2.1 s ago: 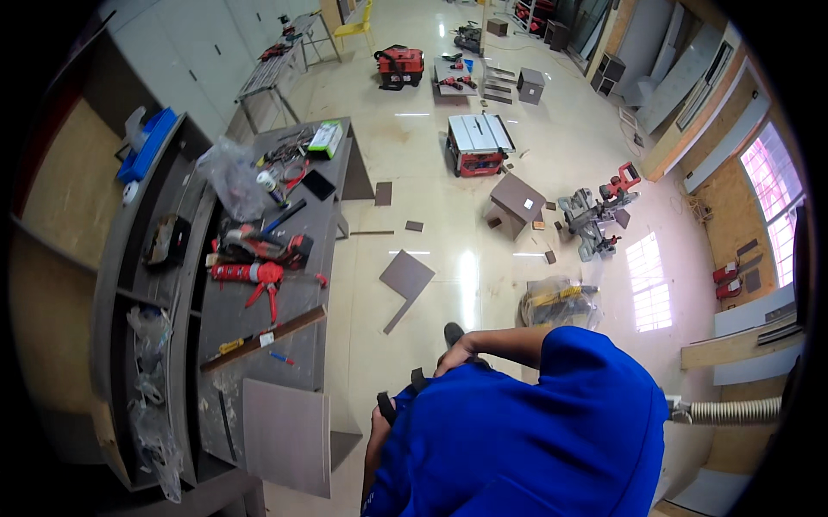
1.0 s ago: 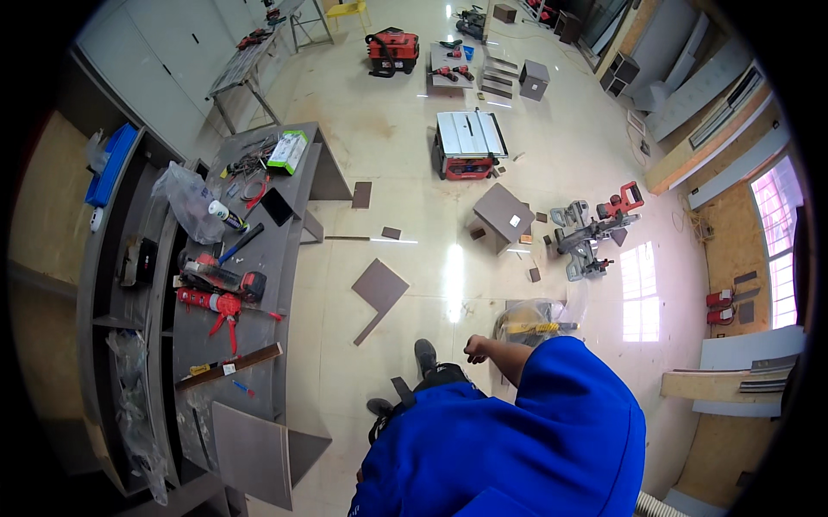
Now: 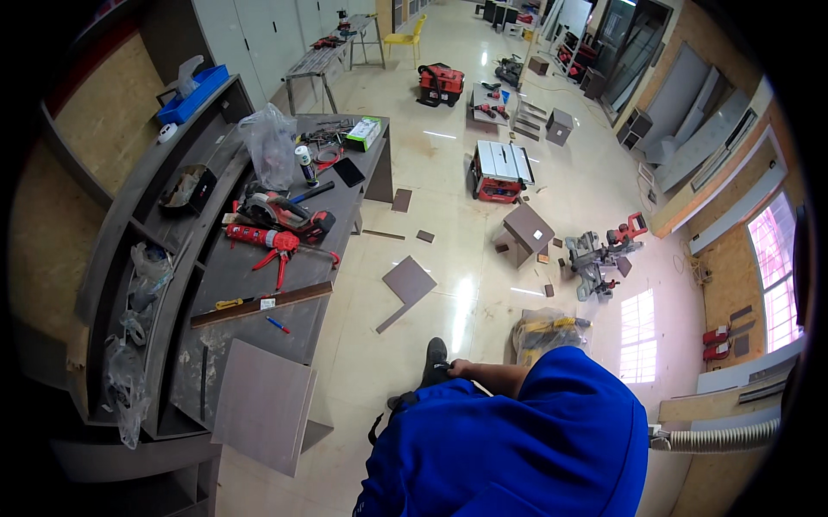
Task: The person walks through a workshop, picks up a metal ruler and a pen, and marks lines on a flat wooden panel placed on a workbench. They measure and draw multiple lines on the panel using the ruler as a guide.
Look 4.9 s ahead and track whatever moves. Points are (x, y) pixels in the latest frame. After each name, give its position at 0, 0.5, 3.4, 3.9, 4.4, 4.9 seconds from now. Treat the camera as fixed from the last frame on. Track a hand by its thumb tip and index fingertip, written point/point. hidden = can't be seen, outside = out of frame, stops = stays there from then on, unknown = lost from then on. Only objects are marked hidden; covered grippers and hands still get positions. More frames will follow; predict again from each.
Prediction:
left hand: (368, 449)/(372, 452) (371, 439)/(375, 443) (253, 368)/(254, 365) (417, 446)/(415, 449) (416, 449)/(413, 447) (398, 485)/(399, 484)

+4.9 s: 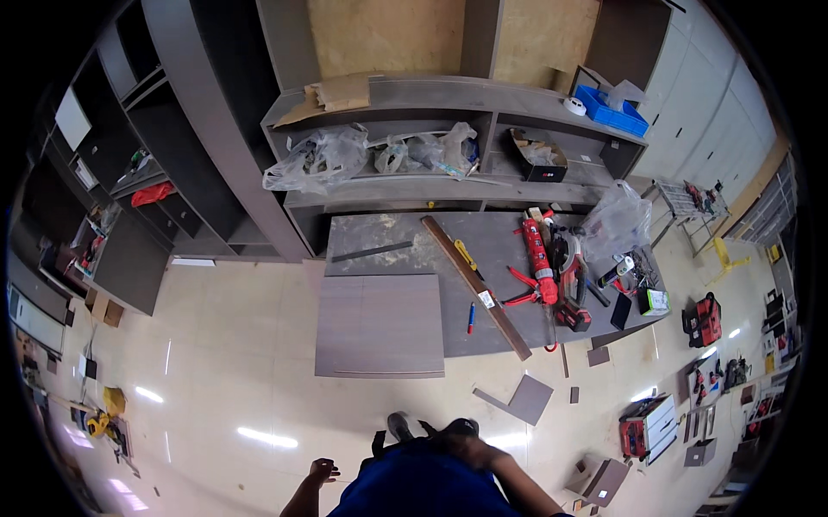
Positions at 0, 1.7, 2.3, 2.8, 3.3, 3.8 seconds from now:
left hand: (333, 461)/(334, 460) (313, 395)/(317, 397) (316, 404)/(320, 409) (306, 371)/(309, 375) (304, 409)/(305, 411) (349, 423)/(351, 419)
right hand: (452, 448)/(449, 434) (456, 380)/(472, 362) (447, 419)/(454, 413) (425, 434)/(430, 436) (470, 356)/(475, 358) (465, 332)/(473, 335)

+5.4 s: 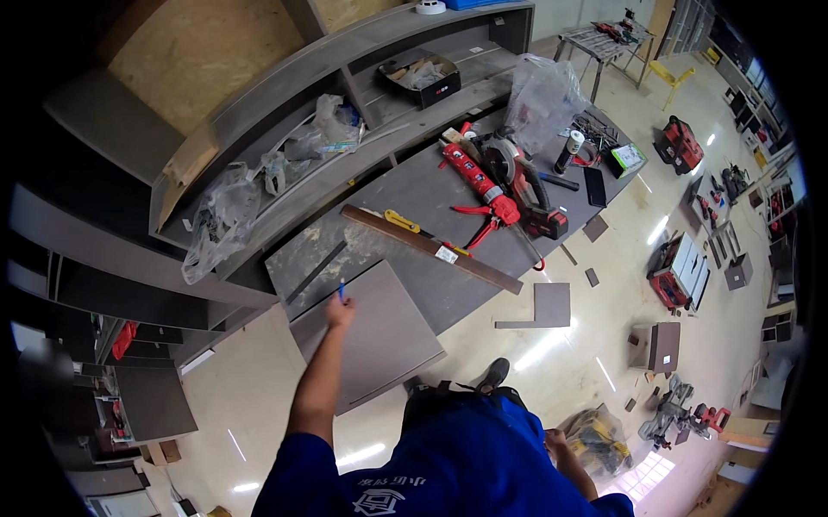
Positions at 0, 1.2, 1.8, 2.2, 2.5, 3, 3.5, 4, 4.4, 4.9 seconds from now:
blue pen with red tip: (342, 292) hidden (688, 127) (709, 122) (743, 126) (723, 101) (767, 139) (774, 186) (766, 156) (768, 149)
metal ruler: (316, 271) hidden (689, 180) (711, 151) (745, 149) (723, 122) (763, 154) (767, 206) (761, 174) (765, 163)
left hand: (353, 297)/(345, 297) (337, 172)/(320, 169) (674, 141)/(667, 133) (692, 130)/(685, 125) (726, 135)/(722, 129) (711, 108)/(707, 103) (755, 153)/(752, 147) (756, 203)/(755, 194) (753, 166)/(751, 157) (755, 159)/(753, 151)
right hand: (548, 430)/(547, 428) (565, 467)/(560, 467) (673, 327)/(669, 326) (642, 380)/(638, 380) (687, 322)/(683, 323) (725, 243)/(723, 243) (658, 248)/(654, 247) (639, 239)/(637, 237) (693, 266)/(690, 265) (729, 216)/(715, 226)

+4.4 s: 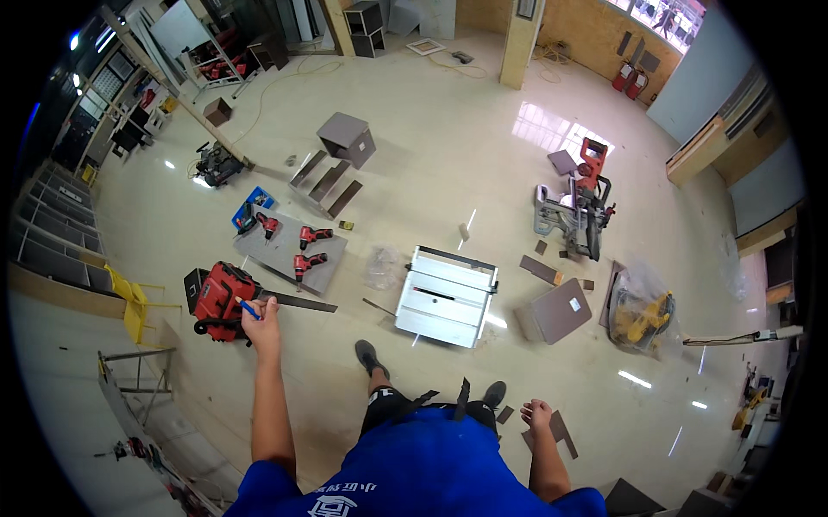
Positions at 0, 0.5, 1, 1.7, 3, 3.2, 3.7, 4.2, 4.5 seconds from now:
blue pen with red tip: (250, 309) (212, 262) (225, 235) (266, 191) (303, 199) (306, 202) stops
metal ruler: (299, 302) (248, 258) (259, 234) (293, 196) (330, 204) stops
left hand: (273, 301)/(259, 314) (231, 257)/(218, 267) (244, 230)/(236, 236) (279, 195)/(267, 196) (312, 204)/(304, 202) (315, 206)/(308, 205) stops
right hand: (534, 400)/(531, 402) (418, 346)/(437, 358) (406, 304)/(408, 307) (366, 396)/(368, 400) (405, 282)/(404, 284) (395, 266)/(394, 265) (376, 235)/(375, 235) (391, 254)/(390, 254) (389, 269)/(389, 269)

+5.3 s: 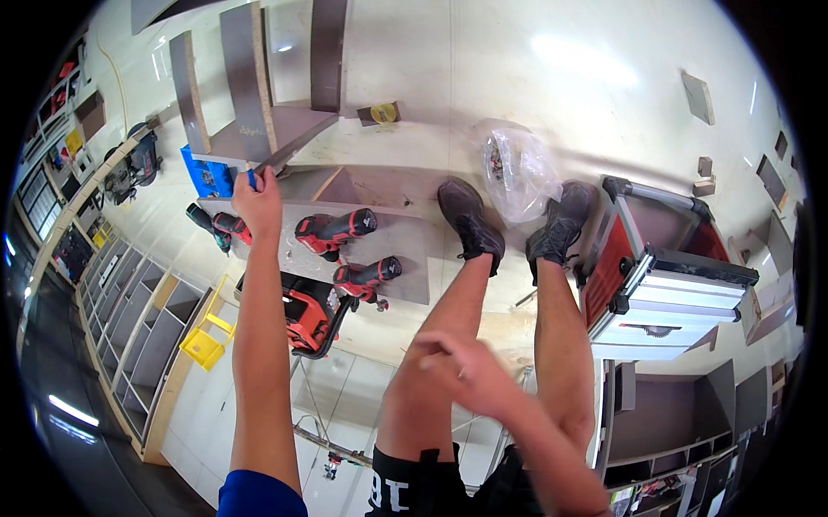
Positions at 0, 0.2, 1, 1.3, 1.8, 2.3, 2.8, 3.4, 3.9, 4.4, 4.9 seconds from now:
right hand: (429, 364)/(423, 340) (389, 364)/(386, 347) (393, 340)/(391, 325) (394, 339)/(392, 325) (393, 337)/(390, 322) (395, 331)/(393, 318) stops

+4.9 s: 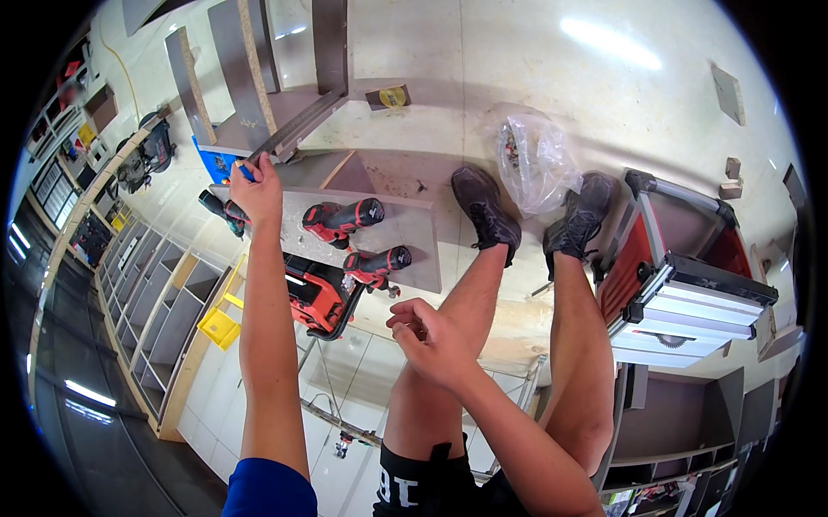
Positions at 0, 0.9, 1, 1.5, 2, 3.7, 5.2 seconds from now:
blue pen with red tip: (246, 173) (246, 173) (246, 174) (246, 174) (246, 174) (235, 185) (236, 187)

